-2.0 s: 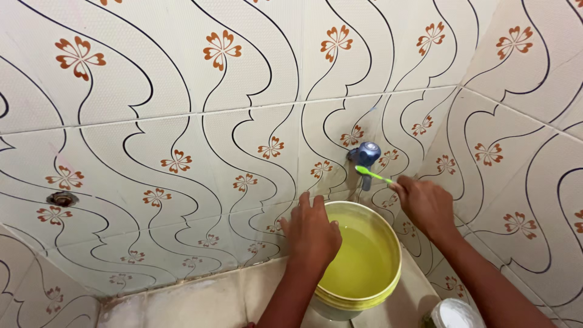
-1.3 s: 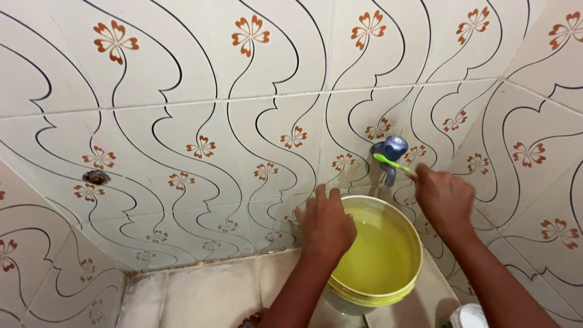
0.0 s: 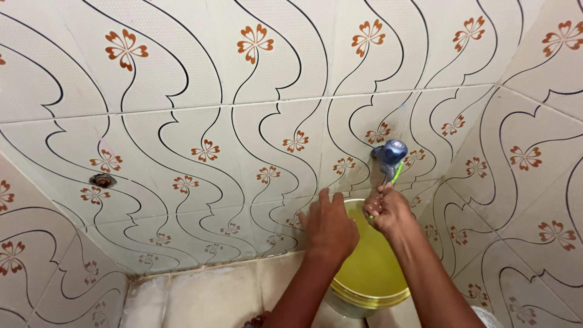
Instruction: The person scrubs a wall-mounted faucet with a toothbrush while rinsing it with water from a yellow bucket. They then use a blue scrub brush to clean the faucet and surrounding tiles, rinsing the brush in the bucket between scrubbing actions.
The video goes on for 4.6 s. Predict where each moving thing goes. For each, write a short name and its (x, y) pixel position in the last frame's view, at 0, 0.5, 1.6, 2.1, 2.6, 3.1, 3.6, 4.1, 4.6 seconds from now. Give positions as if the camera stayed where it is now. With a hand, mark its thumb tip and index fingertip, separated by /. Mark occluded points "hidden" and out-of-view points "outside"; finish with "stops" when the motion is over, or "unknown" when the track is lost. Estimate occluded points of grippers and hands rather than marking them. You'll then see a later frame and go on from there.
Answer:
green toothbrush: (393, 181) (392, 196) (401, 219) outside (488, 326) (503, 322) (428, 197) (399, 198) (393, 194)
left hand: (352, 224)/(338, 200) (353, 221)/(339, 197) (357, 226)/(347, 201) (384, 241)/(373, 213) (377, 241)/(366, 214) (381, 238)/(370, 211) (365, 222)/(353, 208) (344, 271)/(335, 246) (346, 268)/(334, 242)
right hand: (389, 185)/(379, 190) (387, 204)/(377, 211) (401, 228)/(392, 240) outside outside/(501, 327) outside (429, 209)/(418, 210) (398, 207)/(385, 215) (394, 202)/(383, 213)

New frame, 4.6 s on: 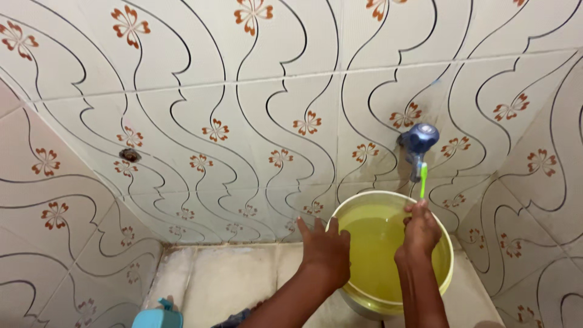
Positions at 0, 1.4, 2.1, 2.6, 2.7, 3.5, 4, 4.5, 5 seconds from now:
green toothbrush: (423, 192) (434, 195) (438, 198) (438, 188) (435, 187) (437, 190) (434, 186) (434, 171) (438, 179)
left hand: (347, 267)/(341, 236) (343, 249)/(344, 221) (341, 244)/(338, 212) (337, 239)/(335, 214) (337, 240)/(335, 214) (338, 241)/(338, 216) (339, 245)/(341, 221) stops
right hand: (423, 203)/(407, 213) (438, 198)/(456, 208) (445, 201)/(456, 208) (444, 192)/(457, 197) (442, 195)/(454, 198) (443, 191)/(455, 194) (440, 188)/(450, 193) (438, 176)/(452, 188) (445, 186)/(454, 186)

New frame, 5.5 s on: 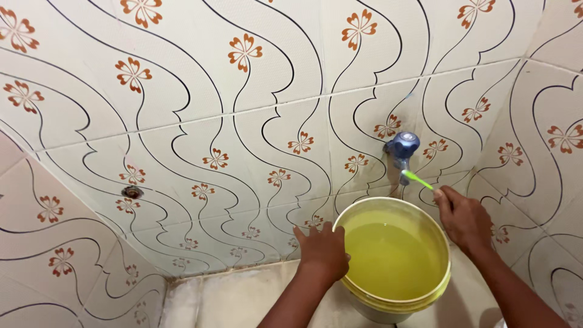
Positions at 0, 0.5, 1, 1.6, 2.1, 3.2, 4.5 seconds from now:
green toothbrush: (429, 187) (413, 177) (391, 172) (428, 165) (427, 162) (440, 168) (428, 167)
left hand: (346, 258)/(336, 234) (352, 259)/(342, 236) (365, 259)/(354, 233) (354, 258)/(344, 233) (351, 257)/(340, 233) (359, 259)/(349, 235) (359, 256)/(349, 233)
right hand: (439, 191)/(439, 200) (411, 185)/(405, 184) (399, 183)/(397, 178) (435, 169)/(437, 169) (439, 165)/(439, 165) (440, 166)/(447, 171) (422, 172)/(432, 171)

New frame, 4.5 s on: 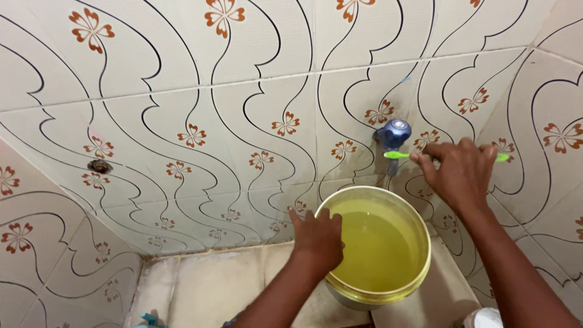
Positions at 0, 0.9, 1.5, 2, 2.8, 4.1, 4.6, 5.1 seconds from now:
green toothbrush: (419, 158) (420, 176) (419, 179) (424, 167) (398, 185) (393, 177) (403, 178) (410, 179)
left hand: (341, 248)/(332, 224) (349, 254)/(340, 228) (349, 254)/(341, 230) (349, 257)/(342, 232) (351, 252)/(343, 226) (342, 255)/(334, 229) stops
right hand: (412, 163)/(423, 162) (414, 173)/(422, 175) (411, 186)/(419, 184) (422, 169)/(431, 184) (396, 187)/(387, 198) (389, 180)/(377, 192) (402, 184)/(394, 199) (409, 181)/(402, 194)

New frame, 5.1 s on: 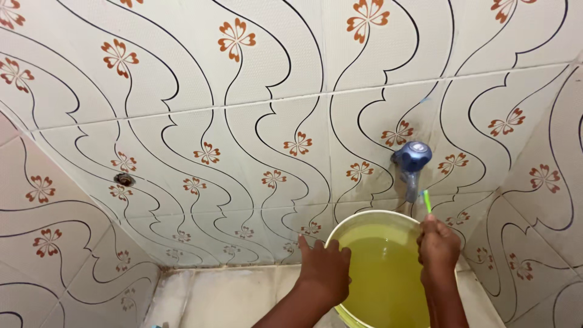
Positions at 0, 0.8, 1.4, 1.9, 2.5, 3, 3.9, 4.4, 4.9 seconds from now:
green toothbrush: (429, 210) (411, 197) (405, 209) (411, 193) (404, 218) (355, 185) (393, 184) (387, 187) (386, 197)
left hand: (347, 284)/(340, 257) (351, 292)/(347, 264) (338, 295)/(342, 265) (335, 294)/(340, 261) (362, 267)/(354, 254) (341, 206)/(345, 207) (379, 196)/(384, 206) (375, 201)/(380, 210) (377, 211)/(384, 220)
right hand: (428, 213)/(419, 227) (406, 199)/(420, 207) (401, 205)/(408, 212) (401, 198)/(408, 206) (403, 220)/(390, 224) (374, 235)/(386, 217) (390, 240)/(393, 235) (394, 240)/(396, 235) (386, 238)/(385, 231)

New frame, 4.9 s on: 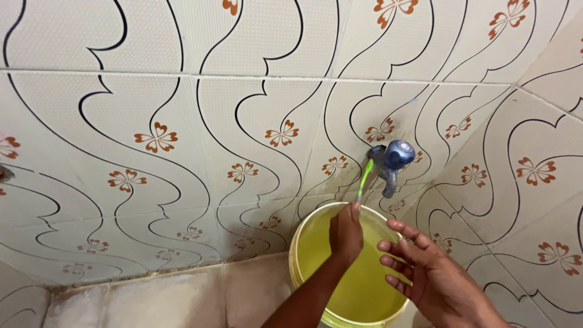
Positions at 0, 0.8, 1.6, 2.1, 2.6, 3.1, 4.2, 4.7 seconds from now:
green toothbrush: (362, 188) (376, 175) (370, 188) (368, 187) (368, 187) (368, 204) (401, 156) (390, 170)
left hand: (356, 202)/(358, 211) (372, 189)/(373, 204) (368, 205)/(373, 219) (367, 202)/(371, 214) (367, 200)/(370, 216) (370, 222)/(375, 237) (343, 234)/(335, 224) (344, 234)/(337, 227)
right hand: (402, 235)/(390, 226) (384, 238)/(367, 232) (410, 230)/(399, 221) (421, 208)/(413, 205) (420, 212)/(409, 206) (419, 212)/(412, 205) (406, 169)/(393, 178) (394, 176)/(383, 186)

